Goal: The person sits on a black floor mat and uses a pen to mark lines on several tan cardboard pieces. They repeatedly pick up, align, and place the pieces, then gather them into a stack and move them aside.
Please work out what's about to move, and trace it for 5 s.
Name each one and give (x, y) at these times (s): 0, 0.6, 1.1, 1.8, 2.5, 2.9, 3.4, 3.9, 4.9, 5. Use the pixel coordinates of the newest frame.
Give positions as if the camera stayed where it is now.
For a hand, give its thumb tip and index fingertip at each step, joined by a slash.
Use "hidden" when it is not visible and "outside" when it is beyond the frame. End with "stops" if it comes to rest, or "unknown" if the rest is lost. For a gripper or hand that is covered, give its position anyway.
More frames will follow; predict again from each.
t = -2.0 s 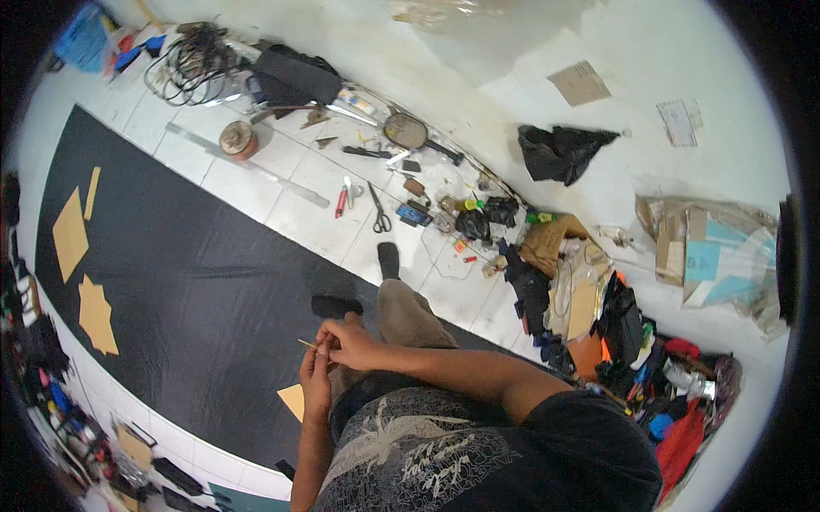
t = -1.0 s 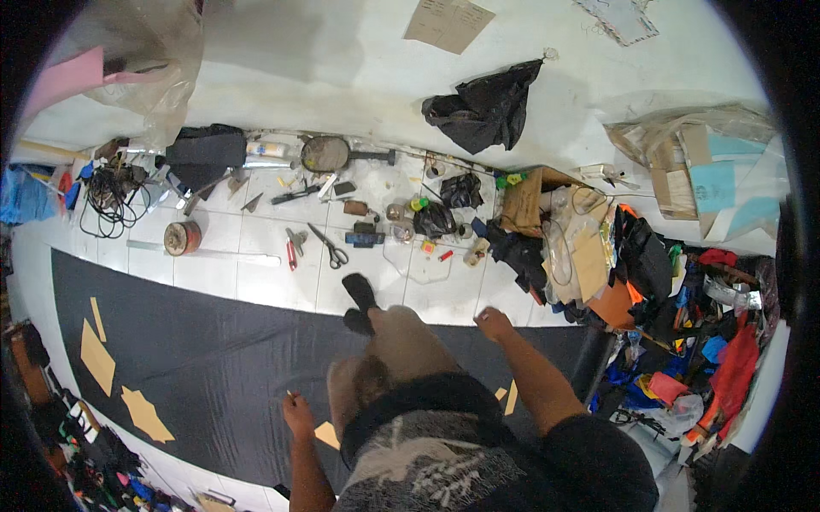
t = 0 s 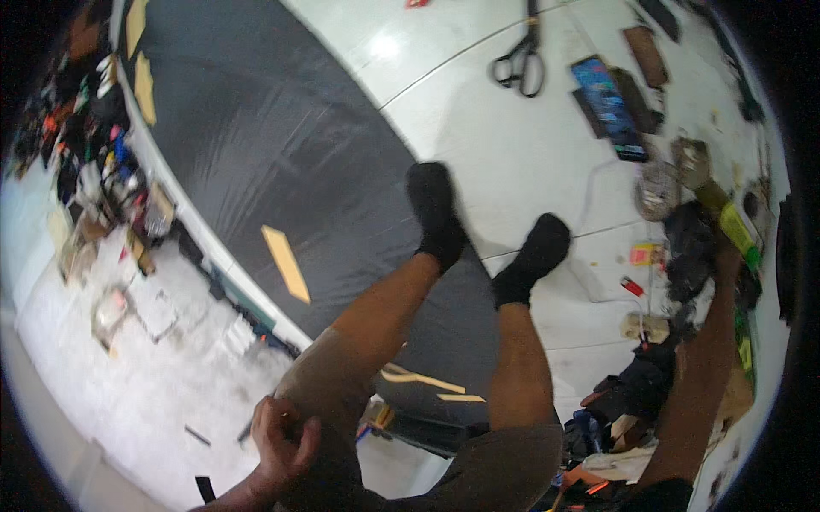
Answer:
black pen: hidden (758, 305) (535, 364) (266, 316) (287, 269) (287, 265) (302, 271) (288, 255) (311, 285) (317, 288)
long rectangular tan cardboard piece: (286, 264) (286, 264) (286, 264) (286, 264) (298, 270) (302, 254) (306, 249) (307, 245) (297, 248) (298, 247)
wide tan cardboard panel: (377, 336) (377, 336) (377, 336) (377, 336) (377, 336) (377, 336) (377, 336) (377, 336) (369, 313) (370, 313)
thin cigarette-like stick: hidden (347, 441) (387, 435) (339, 354) (313, 301) hidden hidden hidden hidden hidden
left hand: (311, 425)/(291, 420) (358, 454)/(350, 446) (389, 442)/(390, 441) (341, 455)/(351, 443) (311, 301)/(313, 303) (325, 288)/(322, 293) (332, 285)/(330, 288) (329, 283)/(327, 287) (360, 315)/(364, 322) (365, 323)/(368, 332)
right hand: (728, 230)/(733, 225) (739, 313)/(748, 311) (517, 365)/(540, 335) (261, 319)/(269, 312) (291, 271)/(288, 272) (289, 269)/(286, 268) (308, 276)/(307, 276) (294, 259)/(292, 259) (315, 289)/(315, 290) (322, 292)/(321, 294)

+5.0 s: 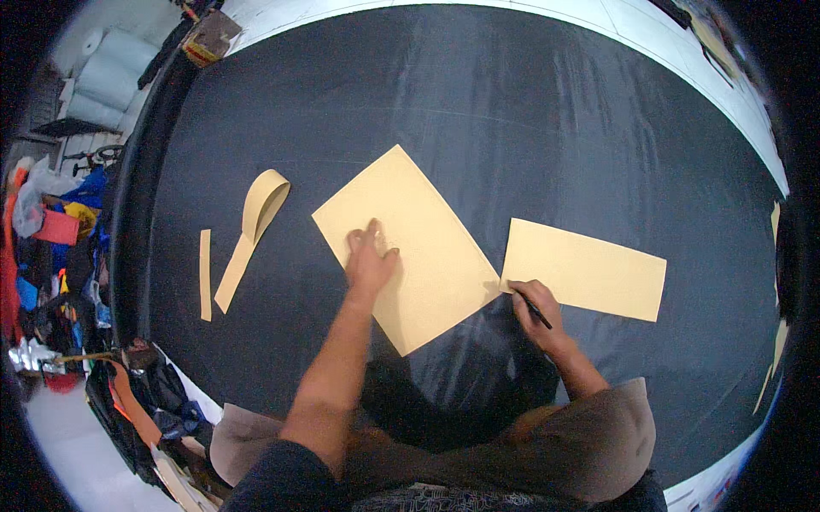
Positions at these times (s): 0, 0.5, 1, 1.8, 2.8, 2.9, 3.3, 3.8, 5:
black pen: (533, 308) (471, 265) (471, 259) (463, 211) (684, 291) (629, 275) (635, 263) (643, 246) (683, 244)
wide tan cardboard panel: (405, 250) (415, 251) (418, 254) (407, 262) (615, 298) stops
long folded tan cardboard strip: (252, 230) (252, 230) (252, 230) (252, 230) (297, 232) (337, 218) (562, 220) (546, 215) (595, 296)
thin cigarette-like stick: hidden hidden hidden (359, 287) hidden hidden hidden (544, 219) (597, 205)
left hand: (396, 247)/(372, 223) (409, 283)/(369, 273) (420, 290)/(376, 282) (385, 283)/(352, 282) (312, 187)/(305, 179) (362, 178)/(351, 163) (548, 251)/(539, 216) (534, 235)/(526, 209) (618, 229)/(593, 202)
right hand: (518, 298)/(515, 284) (462, 268)/(458, 260) (461, 263)/(461, 254) (457, 228)/(471, 219) (671, 287)/(680, 279) (612, 281)/(624, 262) (572, 246)/(615, 222) (635, 249)/(647, 229) (663, 252)/(672, 205)

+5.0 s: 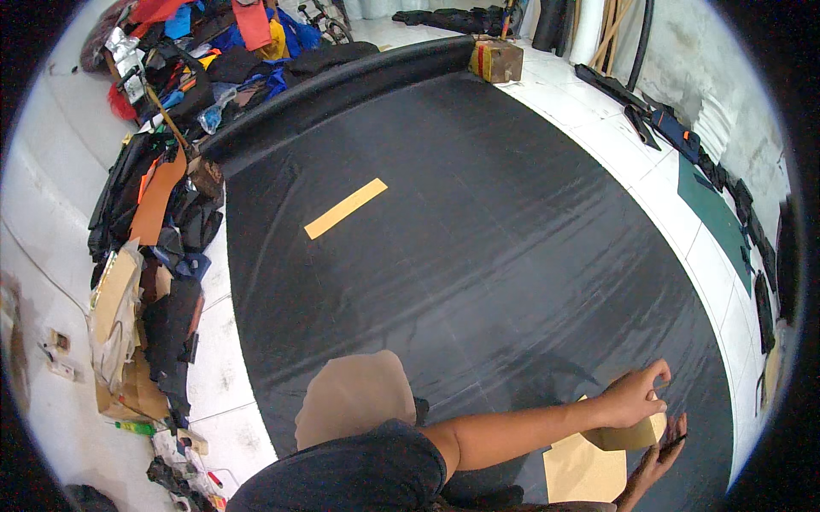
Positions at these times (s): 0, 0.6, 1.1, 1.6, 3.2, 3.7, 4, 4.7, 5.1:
black pen: (674, 443) (676, 458) (625, 479) outside (591, 511) (596, 459) (594, 459) (572, 487) (587, 506)
long folded tan cardboard strip: (630, 431) (625, 438) (580, 427) (565, 455) (588, 396) (588, 396) (588, 396) (588, 392) (569, 417)
short narrow tan cardboard strip: (345, 209) (345, 209) (345, 209) (345, 208) (590, 438) (571, 433) (570, 434) (569, 449) (558, 468)
thin cigarette-like stick: (661, 388) (559, 275) (491, 217) hidden hidden hidden hidden hidden hidden
left hand: (662, 404)/(660, 386) (654, 418)/(651, 398) (483, 220)/(485, 215) (332, 229)/(323, 215) (581, 423)/(582, 411) (566, 424)/(568, 409) (566, 423)/(567, 408) (584, 427)/(594, 401) (568, 432)/(577, 405)
right hand: (664, 439)/(681, 421) (670, 442)/(671, 433) (625, 466)/(620, 467) (596, 507)/outside (598, 506)/(593, 498) (594, 454)/(594, 452) (593, 455)/(592, 454) (561, 487)/(564, 497) (581, 497)/(578, 504)

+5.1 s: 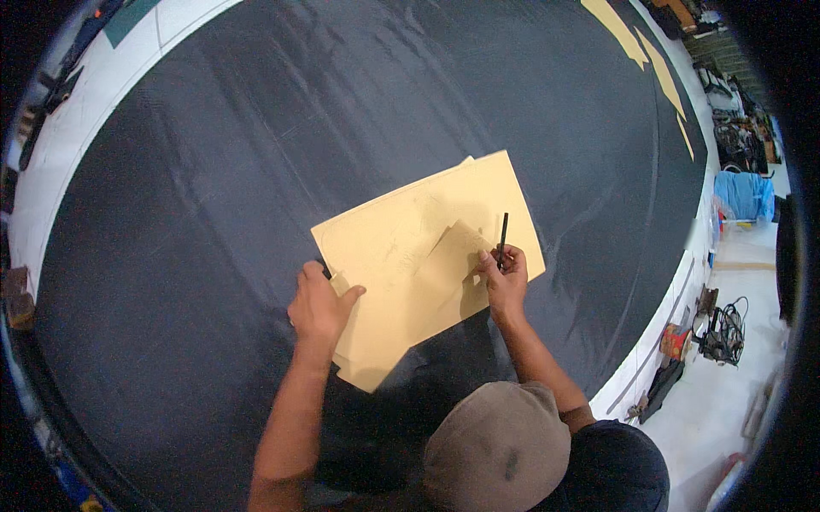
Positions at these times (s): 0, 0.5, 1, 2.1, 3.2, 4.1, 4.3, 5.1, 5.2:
black pen: (502, 239) (474, 311) (496, 358) (727, 64) (695, 28) (664, 48) (653, 51) (633, 52) (630, 49)
long rectangular tan cardboard piece: hidden hidden (392, 332) hidden hidden outside outside hidden hidden
wide tan cardboard panel: (425, 241) (446, 254) (434, 279) hidden hidden outside outside stops
long folded tan cardboard strip: (319, 338) (365, 378) hidden hidden hidden outside outside outside outside
short narrow tan cardboard strip: (416, 301) (447, 310) (486, 372) hidden hidden hidden hidden outside outside
left hand: (357, 294)/(318, 274) (389, 328)/(383, 321) (388, 396)/(370, 366) unknown
right hand: (483, 254)/(494, 252) (439, 322)/(456, 332) (460, 363)/(461, 373) unknown

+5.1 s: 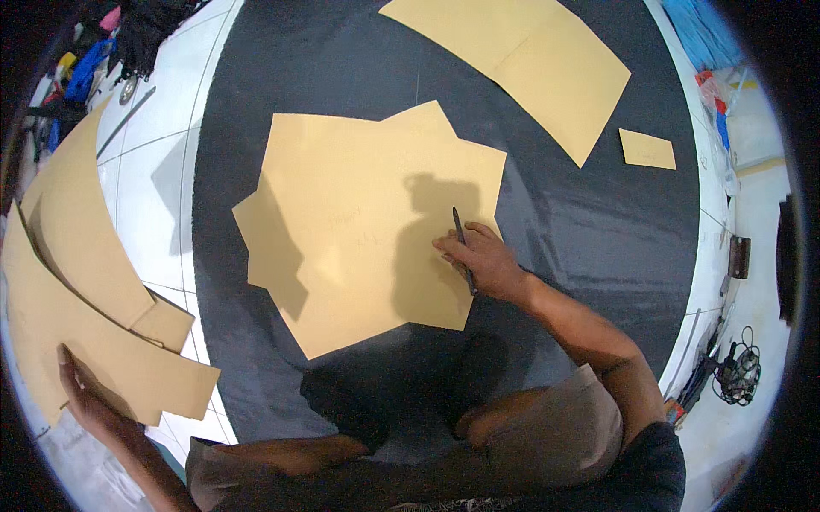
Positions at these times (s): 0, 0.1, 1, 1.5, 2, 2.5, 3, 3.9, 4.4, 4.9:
black pen: (463, 250) (451, 248) (492, 187) (474, 228) (589, 252) (597, 222) (596, 245) (592, 284) (677, 394) (533, 243)
wide tan cardboard panel: (74, 224) (64, 233) (77, 240) (73, 240) (70, 240) (76, 233) (78, 228) (71, 214) (76, 226) (65, 227)
long folded tan cardboard strip: (163, 323) (149, 308) (148, 303) (148, 297) (143, 294) (140, 292) (139, 291) (145, 287) (157, 294) (143, 292)
short narrow tan cardboard strip: (102, 352) (94, 343) (98, 336) (96, 334) (101, 341) (95, 328) (95, 323) (94, 310) (96, 321) (88, 317)
large tan cardboard sheet: (366, 224) (366, 224) (366, 224) (375, 230) (521, 222) (520, 218) (626, 287) (638, 337) stops
large tan cardboard sheet: (374, 218) (374, 218) (374, 218) (377, 222) (491, 258) (517, 259) (517, 259) (529, 237) (708, 248) (611, 159)
thin cigarette-like stick: (68, 420) (58, 402) (60, 391) (60, 394) (54, 395) (55, 385) hidden hidden (66, 381) (61, 380)
left hand: (64, 356)/(72, 341) (58, 351)/(67, 334) (57, 342)/(65, 325) (55, 344)/(67, 328) (54, 351)/(55, 327) (51, 340)/(59, 322) (68, 348)/(50, 323) (67, 328)/(66, 319) (61, 335)/(68, 317) (63, 345)/(57, 326)
right hand: (450, 258)/(440, 238) (444, 258)/(434, 237) (473, 194)/(474, 190) (473, 229)/(471, 210) (571, 256)/(587, 240) (580, 222)/(605, 208) (664, 325)/(674, 331) (575, 274)/(600, 279) (689, 346)/(698, 363) (530, 250)/(531, 239)

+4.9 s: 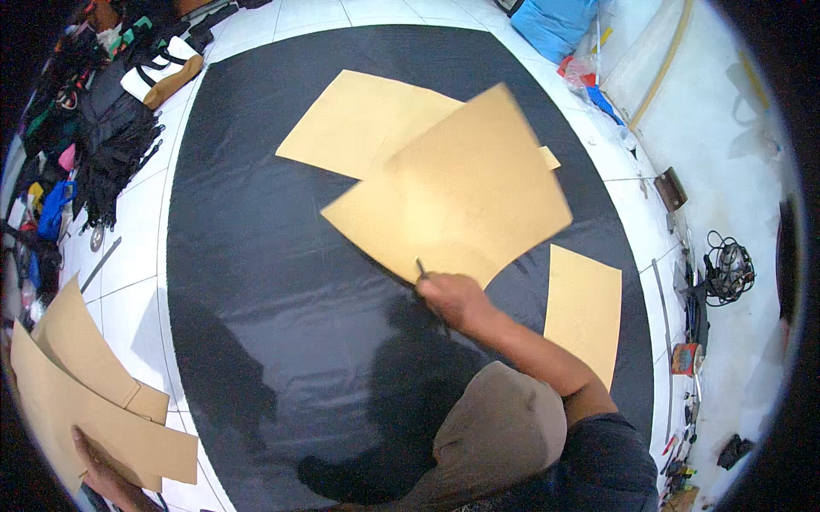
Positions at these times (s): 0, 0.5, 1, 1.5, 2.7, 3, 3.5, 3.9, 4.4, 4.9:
black pen: (430, 292) (395, 363) (438, 369) (467, 305) (462, 281) stops
wide tan cardboard panel: (77, 343) (82, 333) (87, 335) stops
large tan cardboard sheet: (451, 202) (401, 287) (423, 316) (422, 323) stops
left hand: (81, 437)/(74, 423) (74, 424)/(77, 416) (75, 427)/(74, 414) (73, 419)/(75, 412) (78, 417)/(79, 413) stops
right hand: (431, 298)/(428, 289) (388, 375)/(388, 355) (426, 380)/(433, 360) (451, 304)/(451, 294) (447, 283)/(448, 281) stops

